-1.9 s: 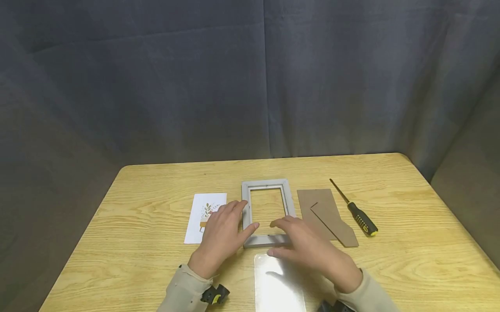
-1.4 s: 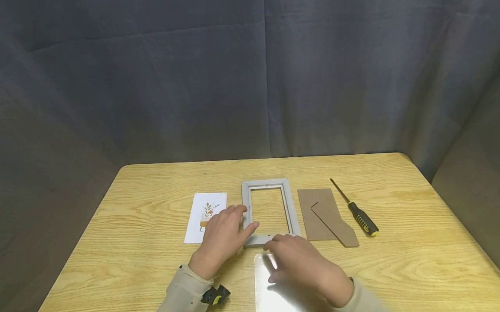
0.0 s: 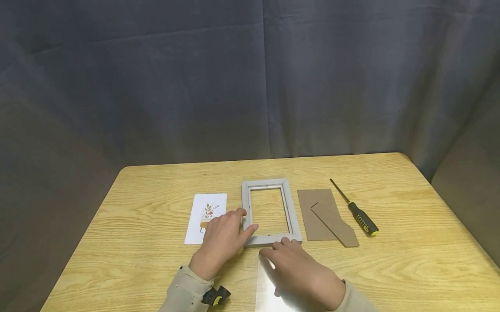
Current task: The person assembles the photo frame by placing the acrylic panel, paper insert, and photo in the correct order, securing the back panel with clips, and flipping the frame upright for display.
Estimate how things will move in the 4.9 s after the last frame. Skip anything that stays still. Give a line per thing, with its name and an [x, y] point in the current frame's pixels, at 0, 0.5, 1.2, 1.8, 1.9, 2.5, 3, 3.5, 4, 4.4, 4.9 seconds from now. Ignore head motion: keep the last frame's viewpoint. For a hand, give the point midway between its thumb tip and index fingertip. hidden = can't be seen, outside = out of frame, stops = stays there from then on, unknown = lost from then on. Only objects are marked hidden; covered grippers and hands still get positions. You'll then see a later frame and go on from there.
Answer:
clear acrylic panel: [278, 284] [281, 277] [284, 253] [294, 239] [295, 239] [296, 233] [294, 226] [293, 214] [291, 206] [289, 200] [287, 195]
right hand: [265, 267] [269, 240] [279, 221] [289, 207] [291, 205] [295, 199] [296, 194] [296, 184] [295, 177] [292, 173] [287, 169]

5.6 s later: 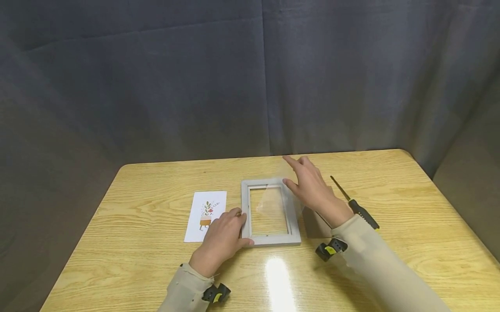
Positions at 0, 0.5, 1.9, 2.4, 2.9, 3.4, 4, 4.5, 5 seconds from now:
clear acrylic panel: [284, 193] [280, 196] [271, 204] [270, 206] [269, 209] stops
right hand: [282, 167] [274, 169] [259, 182] [258, 187] [258, 190] [255, 193] stops

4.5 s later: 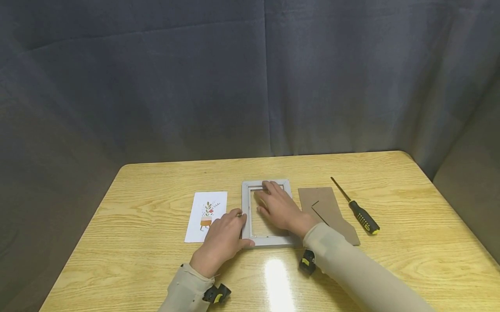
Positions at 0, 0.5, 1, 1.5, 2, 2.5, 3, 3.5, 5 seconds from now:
left hand: [252, 226] [252, 225] [252, 225] [251, 225] [251, 225] [252, 225] [254, 216] [252, 211] [226, 215]
right hand: [257, 197] [255, 195] [257, 193] [262, 198] [267, 202] [271, 205] [270, 207] [271, 207] [265, 213]

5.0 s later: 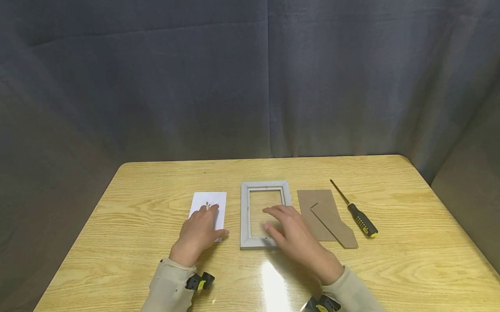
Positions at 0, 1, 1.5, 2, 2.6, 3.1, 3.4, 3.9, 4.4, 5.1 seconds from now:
white flower picture card: [206, 213] [208, 213] [213, 206] [218, 205] [219, 201] [224, 197] [224, 196] [226, 191] [240, 194] [247, 201]
left hand: [225, 216] [223, 220] [220, 210] [218, 204] [213, 194] [215, 192] [217, 192] [220, 191] [234, 196] [241, 201]

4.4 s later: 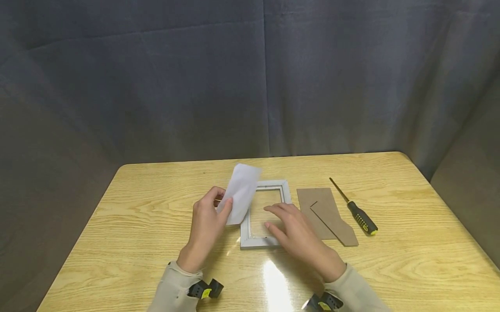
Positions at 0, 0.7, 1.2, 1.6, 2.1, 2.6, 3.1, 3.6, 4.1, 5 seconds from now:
white flower picture card: [239, 194] [247, 201] [242, 203] [238, 206] [248, 209] [251, 210] [257, 210] [257, 209] [261, 210] [266, 211]
left hand: [233, 196] [241, 201] [235, 200] [228, 200] [236, 200] [242, 200] [247, 206] [243, 207] [253, 210] [259, 216]

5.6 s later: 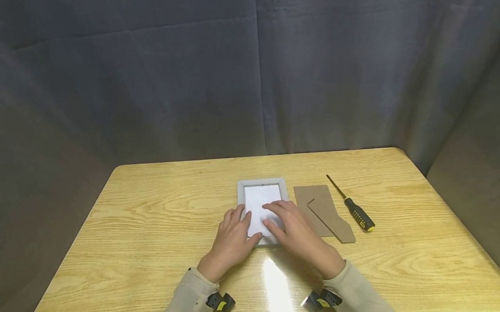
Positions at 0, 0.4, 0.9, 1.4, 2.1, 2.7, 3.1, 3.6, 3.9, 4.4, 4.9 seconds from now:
left hand: [255, 219] [255, 219] [256, 218] [258, 212] [267, 216] [276, 223] [281, 229] stops

